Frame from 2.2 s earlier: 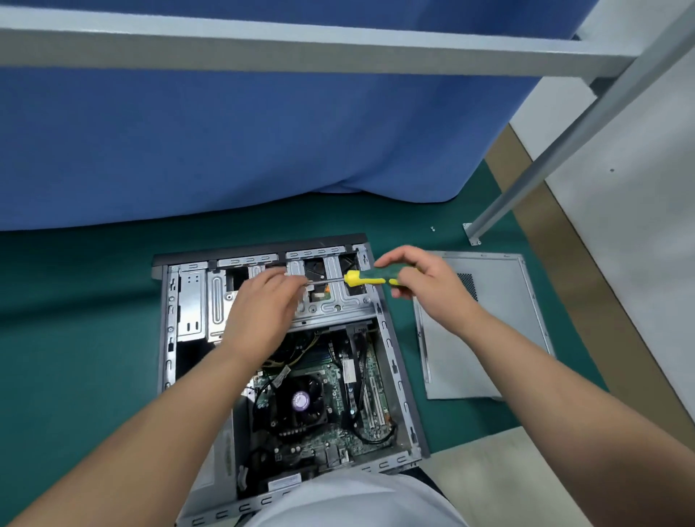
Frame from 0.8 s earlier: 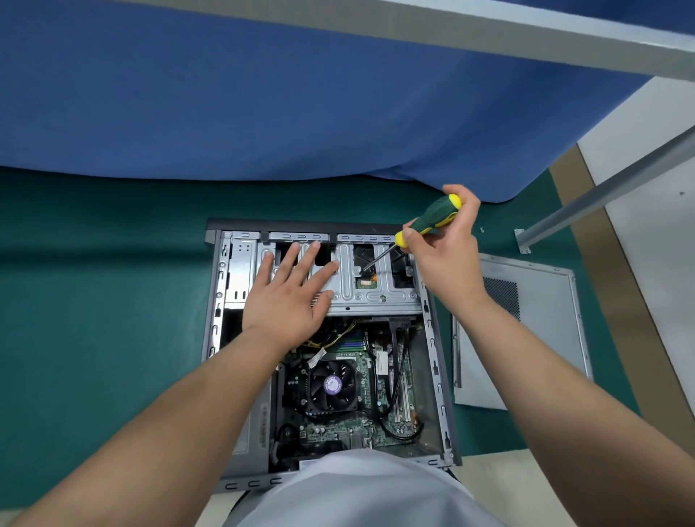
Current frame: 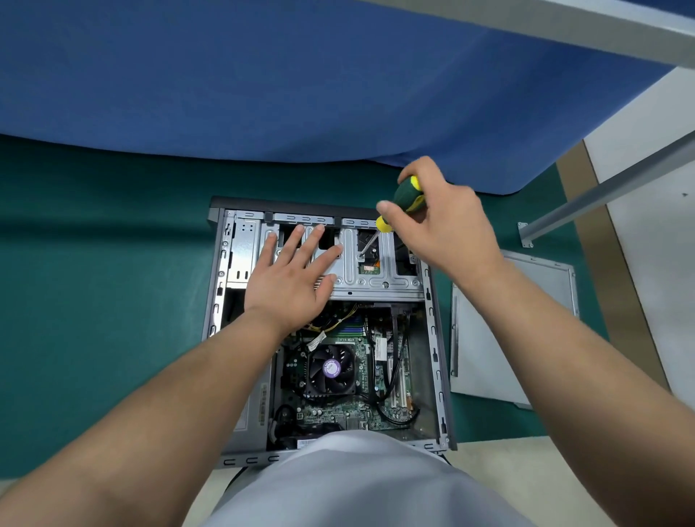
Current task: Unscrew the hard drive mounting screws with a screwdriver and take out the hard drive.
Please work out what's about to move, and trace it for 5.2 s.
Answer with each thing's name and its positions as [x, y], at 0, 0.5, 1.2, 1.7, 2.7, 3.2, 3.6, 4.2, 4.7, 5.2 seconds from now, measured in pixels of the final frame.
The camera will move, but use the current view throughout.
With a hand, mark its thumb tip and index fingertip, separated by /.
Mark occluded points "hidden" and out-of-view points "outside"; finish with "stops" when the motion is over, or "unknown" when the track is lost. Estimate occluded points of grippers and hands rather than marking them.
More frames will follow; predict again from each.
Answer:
green and yellow screwdriver: [388, 221] [381, 224] [382, 230] [388, 226] [386, 229] [392, 228] [391, 227] [397, 227] [410, 236] [468, 220]
left hand: [331, 269]/[335, 240] [332, 269]/[335, 238] [332, 269]/[335, 238] [358, 301]/[334, 241] [363, 305]/[333, 242] stops
right hand: [384, 202]/[407, 188] [379, 189]/[405, 182] [389, 201]/[398, 187] [401, 202]/[397, 179] [392, 209]/[394, 187] [394, 189]/[421, 184] [399, 197]/[419, 189] [406, 208]/[414, 196] [440, 238]/[431, 227] [498, 161]/[512, 172]

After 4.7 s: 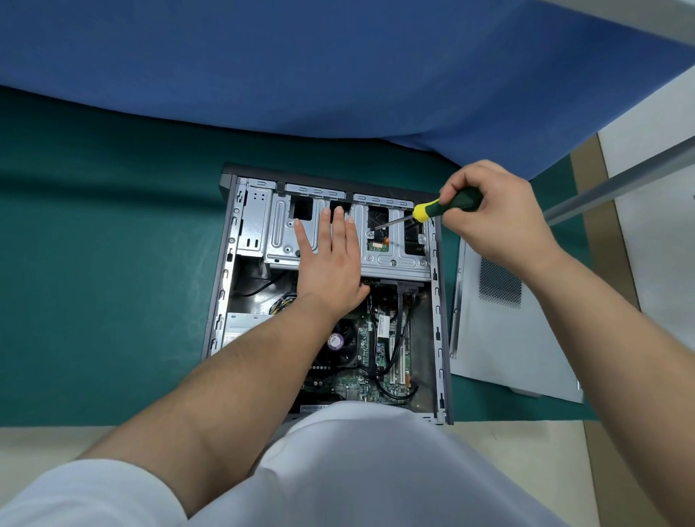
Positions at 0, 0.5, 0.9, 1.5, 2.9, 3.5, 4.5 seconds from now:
green and yellow screwdriver: [424, 212] [485, 197] [400, 219] [376, 229] [378, 223] [414, 215] [509, 261]
small silver screw: [371, 230] [371, 232] [371, 232] hidden hidden hidden [477, 255]
left hand: [368, 281]/[342, 217] [368, 282]/[343, 218] [368, 282]/[343, 217] [365, 283]/[342, 219] [365, 282]/[341, 219] [368, 284]/[343, 219] [478, 254]/[481, 260]
right hand: [453, 215]/[445, 204] [521, 137]/[534, 149] [390, 224]/[387, 223] [374, 231]/[377, 229] [375, 234]/[381, 238] [402, 224]/[400, 227] [483, 259]/[485, 255]

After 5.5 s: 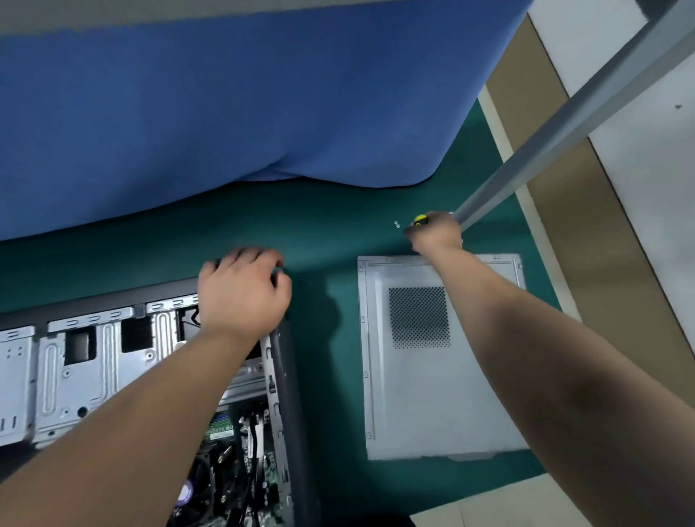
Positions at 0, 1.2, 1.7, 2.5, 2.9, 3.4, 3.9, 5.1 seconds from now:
green and yellow screwdriver: [421, 222] [372, 280] [287, 347] [242, 334] [234, 337] [213, 338] [209, 366] [202, 359]
left hand: [277, 274]/[278, 268] [330, 321]/[333, 306] [261, 392]/[278, 371] [227, 410]/[228, 355] [225, 406]/[230, 352] [223, 405]/[230, 352] [225, 405]/[233, 350] [233, 398]/[237, 340]
right hand: [413, 231]/[419, 234] [368, 229]/[374, 219] [275, 326]/[312, 275] [242, 315]/[255, 283] [228, 322]/[248, 286] [180, 299]/[234, 275] [207, 351]/[204, 307] [172, 318]/[222, 286]

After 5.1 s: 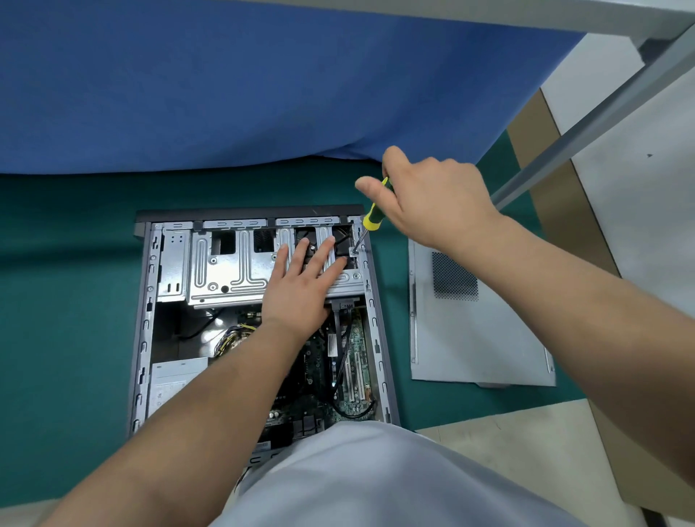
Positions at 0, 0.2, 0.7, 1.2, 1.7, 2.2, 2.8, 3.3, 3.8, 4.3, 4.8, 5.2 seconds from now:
green and yellow screwdriver: [372, 221] [372, 219] [374, 221] [375, 223] [382, 221] [388, 225] [395, 226] [405, 226] [425, 237] [449, 243] [514, 261] [470, 266]
small silver screw: [353, 251] [353, 251] [353, 250] [353, 250] [353, 250] [353, 250] [353, 249] [353, 248] [357, 254] [367, 255] [395, 256] [412, 270]
left hand: [324, 302]/[339, 254] [325, 303]/[338, 254] [324, 302]/[339, 255] [325, 302]/[339, 254] [325, 301]/[339, 253] [324, 302]/[339, 254] [325, 304]/[339, 255] [330, 309]/[335, 246] [352, 265]/[361, 248] [370, 268]/[379, 258] [422, 260]/[418, 264] [448, 265]/[447, 263]
right hand: [369, 186]/[396, 174] [374, 196]/[389, 176] [376, 190]/[391, 182] [382, 202]/[391, 181] [380, 191]/[397, 184] [399, 218]/[399, 209] [414, 224]/[411, 215] [423, 222]/[427, 213] [460, 227]/[460, 220] [487, 223]/[495, 212] [487, 244]/[487, 243] [443, 273]/[444, 271]

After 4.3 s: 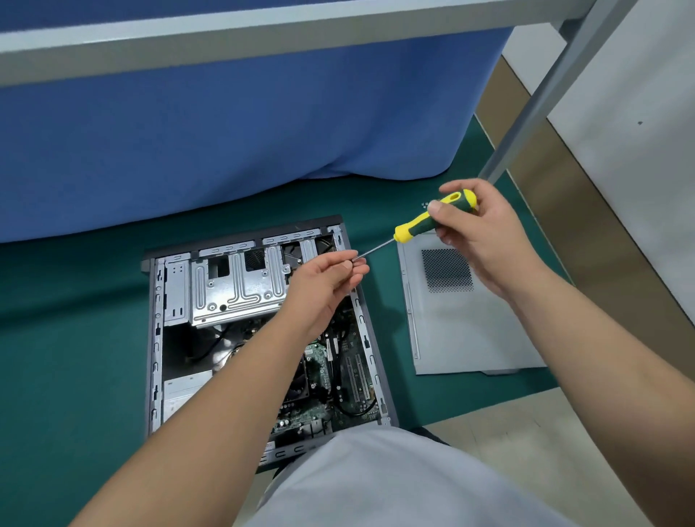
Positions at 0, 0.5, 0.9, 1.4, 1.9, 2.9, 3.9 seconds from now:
green and yellow screwdriver: [405, 233] [472, 241] [440, 256] [425, 266] [447, 207] [454, 191] [390, 288]
small silver screw: [353, 261] [388, 254] [414, 259] hidden hidden hidden hidden
left hand: [347, 269]/[354, 259] [394, 254]/[393, 260] [419, 255]/[422, 254] [406, 261]/[416, 263] [353, 223]/[350, 217] [350, 224]/[352, 223] [285, 273]/[274, 247]
right hand: [433, 208]/[441, 197] [447, 228]/[445, 228] [417, 263]/[420, 263] [416, 272]/[419, 270] [437, 216]/[441, 217] [441, 190]/[448, 202] [394, 304]/[384, 298]

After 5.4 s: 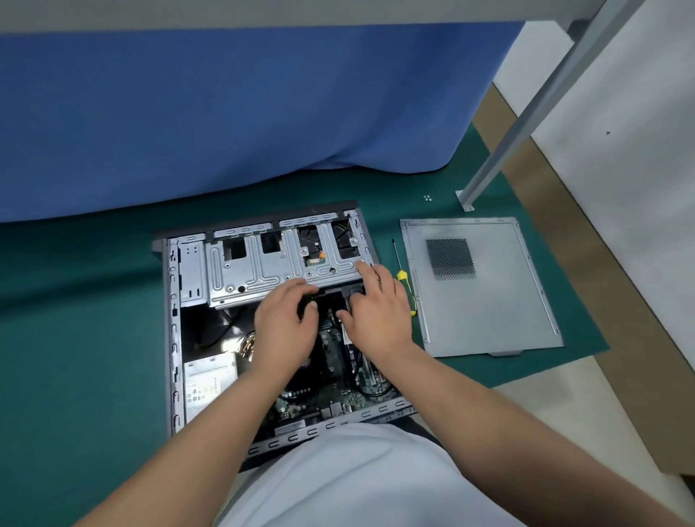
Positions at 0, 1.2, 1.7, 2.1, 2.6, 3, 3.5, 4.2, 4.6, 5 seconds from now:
black hard drive with green circuit board: [313, 250] [320, 339] [249, 323] [269, 265] [284, 255] [281, 254] [291, 249] [288, 250] [279, 252] [261, 252]
black SATA data cable: [361, 389] [361, 389] [361, 389] [340, 375] [349, 357] [350, 355] [350, 355] [349, 350] [349, 350] [362, 349]
left hand: [310, 301]/[316, 288] [311, 350]/[313, 346] [252, 342]/[238, 330] [285, 293]/[256, 270] [302, 281]/[277, 263] [299, 279]/[272, 262] [305, 270]/[280, 253] [300, 269]/[277, 256] [291, 268]/[259, 258] [272, 267]/[227, 261]
right hand: [341, 313]/[357, 315] [369, 358]/[373, 357] [314, 332]/[316, 329] [317, 306]/[312, 321] [327, 288]/[319, 300] [326, 287]/[317, 295] [333, 281]/[327, 290] [328, 278]/[326, 290] [324, 275]/[318, 288] [351, 290]/[338, 285]

